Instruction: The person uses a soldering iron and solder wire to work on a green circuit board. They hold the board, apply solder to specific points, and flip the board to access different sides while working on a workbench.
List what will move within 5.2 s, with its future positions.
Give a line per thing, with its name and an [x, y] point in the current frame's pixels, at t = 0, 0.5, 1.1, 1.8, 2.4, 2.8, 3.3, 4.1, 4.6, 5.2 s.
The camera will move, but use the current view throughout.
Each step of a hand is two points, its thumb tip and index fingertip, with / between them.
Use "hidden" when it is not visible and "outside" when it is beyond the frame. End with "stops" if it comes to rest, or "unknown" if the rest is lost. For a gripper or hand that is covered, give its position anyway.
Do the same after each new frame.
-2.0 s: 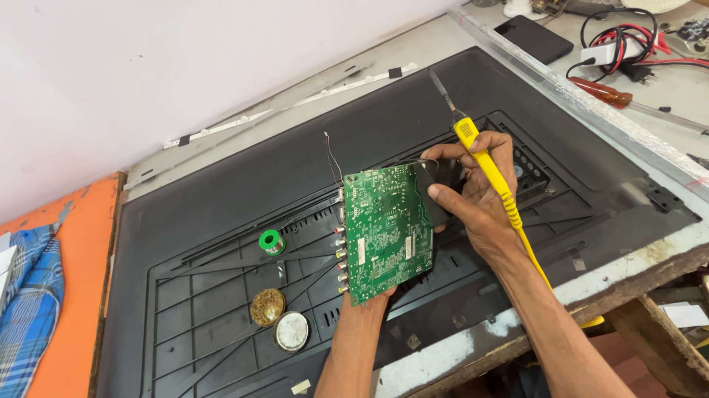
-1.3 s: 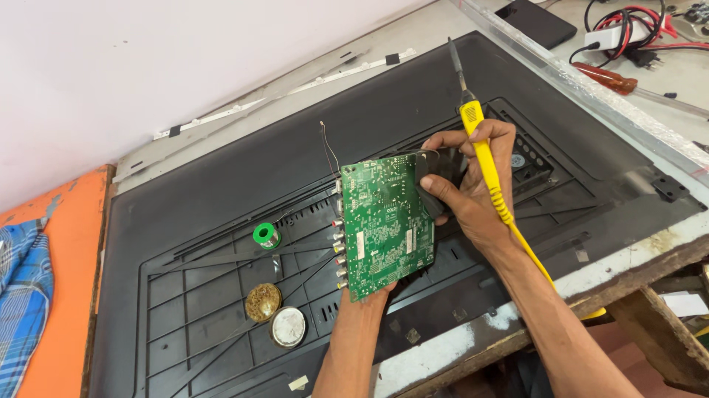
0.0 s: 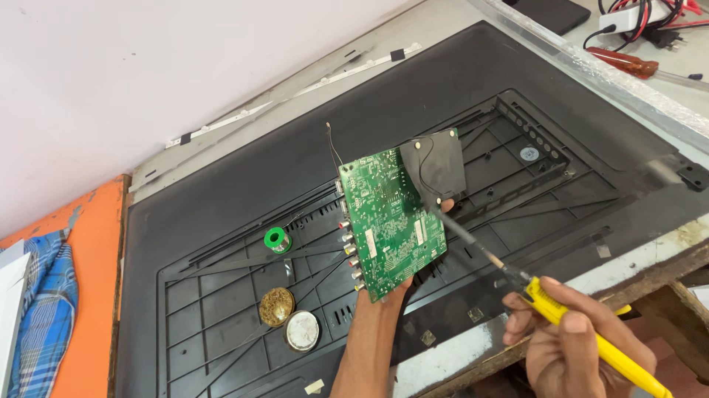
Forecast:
green circuit board: [399, 214] [421, 227] [487, 232] [400, 212] [402, 214] [404, 215] stops
yellow soldering iron: [545, 301] [583, 306] [576, 271] [520, 317] [522, 313] [524, 314] [524, 315] [529, 309] [534, 304] [537, 298]
left hand: [381, 218]/[392, 206] [413, 196]/[416, 184] [456, 216]/[458, 203] [404, 209]/[414, 197] [404, 213]/[418, 201] [396, 218]/[410, 206] [394, 219]/[410, 207] [388, 217]/[409, 204] [387, 215]/[409, 202] [376, 206]/[400, 191]
right hand: [582, 306]/[551, 284] [625, 325]/[597, 287] [503, 293]/[573, 280] [551, 335]/[527, 297] [556, 329]/[531, 291] [554, 331]/[529, 292] [551, 329]/[529, 294] [559, 328]/[532, 292] [564, 329]/[532, 292] [575, 300]/[544, 281]

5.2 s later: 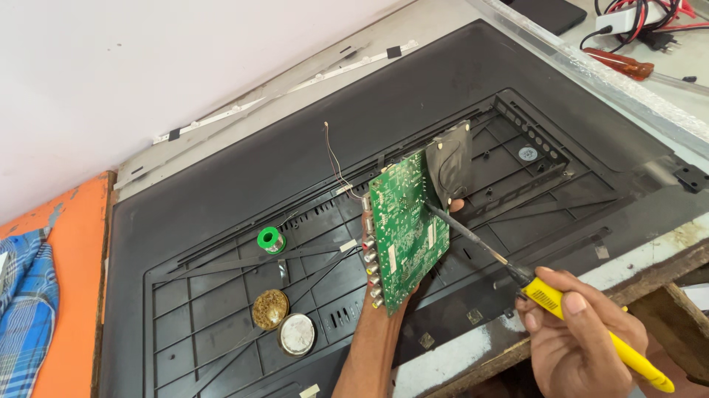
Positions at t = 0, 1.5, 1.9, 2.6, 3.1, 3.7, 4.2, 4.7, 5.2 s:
left hand: [379, 204]/[404, 188] [373, 192]/[408, 178] [375, 194]/[405, 181] [379, 194]/[397, 176] [377, 194]/[403, 176] [391, 192]/[410, 173] [393, 190]/[414, 178] [391, 202]/[417, 196] [397, 200]/[418, 191]
right hand: [582, 298]/[550, 279] [566, 305]/[541, 289] [562, 303]/[541, 286] [570, 307]/[548, 284] [571, 302]/[548, 283] [571, 302]/[546, 283] [568, 300]/[544, 281] [564, 301]/[540, 282] [558, 302]/[537, 284]

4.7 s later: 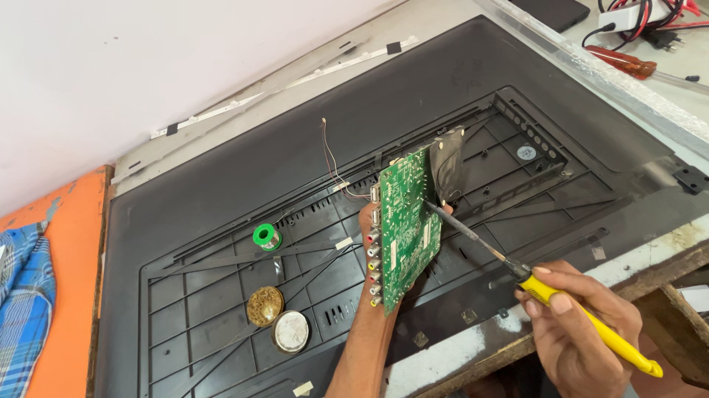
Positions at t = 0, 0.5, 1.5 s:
green circuit board: [410, 218] [408, 221] [470, 226]
yellow soldering iron: [539, 290] [538, 292] [585, 286]
left hand: [390, 198]/[416, 193] [396, 197]/[418, 188] [432, 229]/[433, 171]
right hand: [563, 301]/[539, 281] [557, 302]/[536, 283] [618, 294]/[591, 278]

